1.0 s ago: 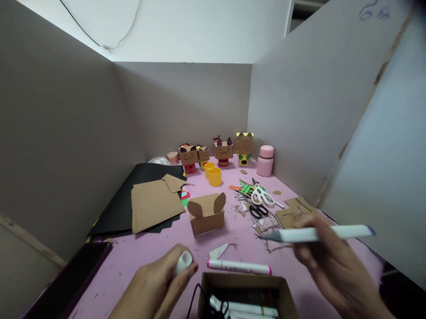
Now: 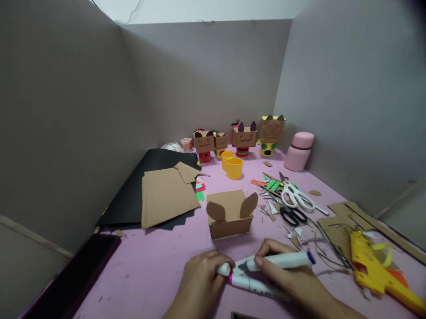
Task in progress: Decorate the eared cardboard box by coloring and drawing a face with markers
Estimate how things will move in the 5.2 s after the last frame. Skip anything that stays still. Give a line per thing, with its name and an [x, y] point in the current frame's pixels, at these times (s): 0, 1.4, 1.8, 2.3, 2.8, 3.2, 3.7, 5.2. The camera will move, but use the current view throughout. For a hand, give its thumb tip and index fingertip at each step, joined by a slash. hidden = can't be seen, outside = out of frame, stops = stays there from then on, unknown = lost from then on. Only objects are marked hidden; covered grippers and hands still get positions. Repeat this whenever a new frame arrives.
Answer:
white marker with indigo ends: [276, 261] [313, 251] [292, 257] [279, 262] [279, 262] [275, 252] [284, 236] [289, 231]
white marker cap: [224, 269] [218, 263] [231, 261] [239, 271] [240, 274] [240, 263] [251, 242] [256, 227]
left hand: [222, 273]/[237, 277] [225, 265]/[229, 262] [236, 265]/[238, 267] [245, 279]/[246, 270] [243, 283]/[252, 286] [238, 271]/[241, 240] outside unknown
right hand: [255, 259]/[263, 271] [289, 240]/[289, 253] [281, 246]/[271, 258] [268, 259]/[266, 272] [265, 253]/[263, 265] [266, 242]/[262, 250] [279, 227]/[275, 235] [285, 223]/[272, 225]

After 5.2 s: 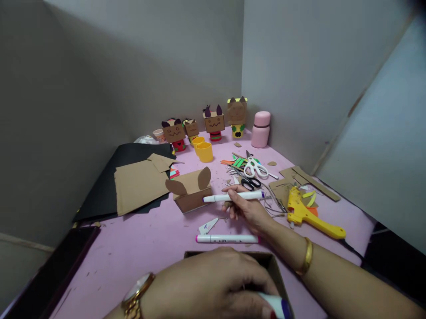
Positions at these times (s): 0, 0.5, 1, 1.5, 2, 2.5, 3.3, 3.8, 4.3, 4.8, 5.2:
white marker with indigo ends: [234, 197] [260, 199] [233, 225] [237, 227] [241, 230] [246, 232] stops
white marker with purple ends: [273, 306] [198, 216] [193, 211] [236, 200] [235, 205] [257, 187] [230, 216] [232, 214] [235, 212] [239, 207] [237, 208]
white marker cap: [209, 198] [215, 211] [221, 222] [222, 224] stops
white marker cap: hidden [187, 251] [187, 242] [201, 228] [211, 217] [190, 210] [193, 226] [193, 226] [194, 227] [190, 220] [194, 221]
left hand: [276, 318]/[284, 315] [205, 177]/[219, 183] [198, 179]/[208, 173] [236, 195]/[247, 200] [219, 220]/[224, 230] [195, 211]/[186, 226] [195, 230]/[195, 238] [195, 230]/[195, 238] [195, 231]/[196, 237] [195, 218]/[197, 223] [199, 219]/[201, 227]
right hand: [228, 190]/[224, 195] [234, 191]/[235, 200] [221, 215]/[220, 213] [219, 213]/[225, 222] [222, 202]/[221, 212] [243, 181]/[249, 191] [211, 220]/[217, 227] [214, 218]/[221, 225] [217, 214]/[223, 220] [219, 208]/[224, 216] [216, 210]/[222, 218]

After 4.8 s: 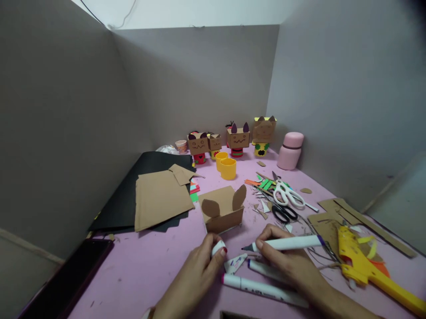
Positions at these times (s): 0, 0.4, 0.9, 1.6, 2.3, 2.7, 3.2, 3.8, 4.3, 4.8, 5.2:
white marker with purple ends: [285, 244] [285, 246] [278, 256] [270, 247] [265, 230] [257, 238] [252, 242] [247, 254] stops
white marker with blue ends: hidden hidden hidden hidden hidden outside outside [288, 245] [295, 255] [305, 266] [308, 264]
white marker cap: [218, 249] [225, 251] [234, 260] [236, 259] [241, 240] [237, 247] [234, 250] hidden hidden hidden hidden
white marker cap: hidden hidden hidden hidden hidden hidden hidden [258, 261] [259, 264] [261, 272] [260, 267]
left hand: [225, 248]/[225, 254] [233, 251]/[232, 262] [246, 264]/[249, 272] [248, 264]/[254, 269] outside outside outside [272, 245]/[270, 276] [266, 256]/[255, 292] [270, 266]/[258, 298] [273, 270]/[256, 295]
right hand: [256, 241]/[263, 251] [255, 243]/[262, 254] [252, 253]/[256, 262] [251, 254]/[256, 258] [278, 212]/[279, 222] [272, 217]/[273, 220] [268, 227]/[268, 228] [297, 231]/[282, 237] [277, 244]/[269, 259] [287, 254]/[274, 270] [286, 258]/[272, 272]

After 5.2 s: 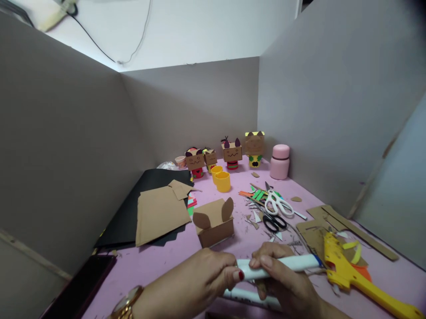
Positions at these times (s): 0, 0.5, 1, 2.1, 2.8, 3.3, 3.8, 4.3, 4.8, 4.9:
white marker with blue ends: [278, 266] [298, 235] [264, 252] [255, 270] [255, 268] [261, 253] [265, 254] [260, 264] [265, 258] [261, 267]
white marker cap: [240, 271] [196, 254] [204, 258] [210, 275] [210, 274] [208, 273] [204, 269] [208, 270] [202, 265] [205, 269]
left hand: [248, 272]/[238, 297] [201, 257]/[195, 275] [210, 268]/[213, 269] [214, 279]/[217, 286] [214, 278]/[217, 284] [212, 276]/[216, 285] [212, 269]/[214, 278] [216, 278]/[214, 277] [205, 269]/[207, 274] [209, 269]/[211, 276]
right hand: [259, 261]/[250, 275] [288, 222]/[287, 232] [245, 246]/[245, 254] [232, 267]/[240, 282] [234, 266]/[242, 279] [242, 248]/[249, 262] [243, 248]/[250, 262] [241, 264]/[240, 267] [241, 256]/[246, 268] [239, 262]/[243, 273]

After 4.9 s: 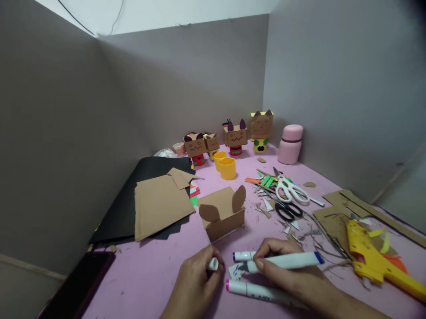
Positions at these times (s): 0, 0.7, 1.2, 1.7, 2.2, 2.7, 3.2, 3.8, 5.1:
white marker with blue ends: [281, 262] [285, 271] [276, 265] [277, 267] [258, 268] [253, 263] [249, 265] [269, 238] [253, 280]
white marker cap: [213, 264] [231, 269] [237, 281] [237, 281] [227, 273] [228, 270] [221, 267] [212, 262] [223, 279]
left hand: [218, 264]/[221, 272] [232, 275]/[242, 264] [250, 294]/[254, 295] [249, 288]/[271, 295] [240, 278]/[241, 276] [236, 268]/[239, 274] [221, 244]/[229, 255] [217, 252]/[218, 256] [219, 253]/[224, 271]
right hand: [255, 258]/[258, 269] [256, 272]/[253, 269] [254, 267]/[259, 271] [251, 269]/[256, 271] [263, 263]/[262, 267] [258, 248]/[280, 270] [255, 251]/[271, 274] [276, 224]/[284, 240] [258, 282]/[255, 287]

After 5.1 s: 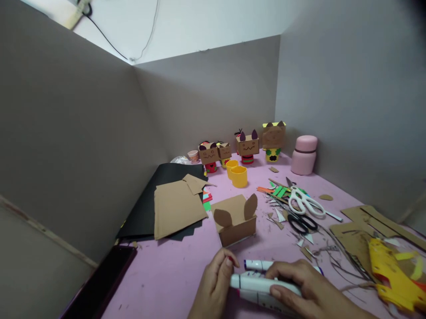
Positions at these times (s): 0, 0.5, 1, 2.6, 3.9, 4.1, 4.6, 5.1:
white marker with blue ends: [265, 285] [266, 286] [279, 243] [277, 259] stops
white marker cap: [235, 281] [237, 282] [256, 243] [259, 257] stops
bundle of black yarn: hidden hidden hidden [196, 253] [190, 307] stops
blue patterned pencil: hidden hidden hidden hidden hidden outside [228, 287] [218, 304]
left hand: [232, 255]/[236, 273] [233, 255]/[236, 275] [225, 252]/[226, 244] [191, 262]/[188, 256] unknown
right hand: [269, 287]/[267, 294] [269, 289]/[265, 293] [290, 245]/[285, 244] [290, 250]/[283, 251] stops

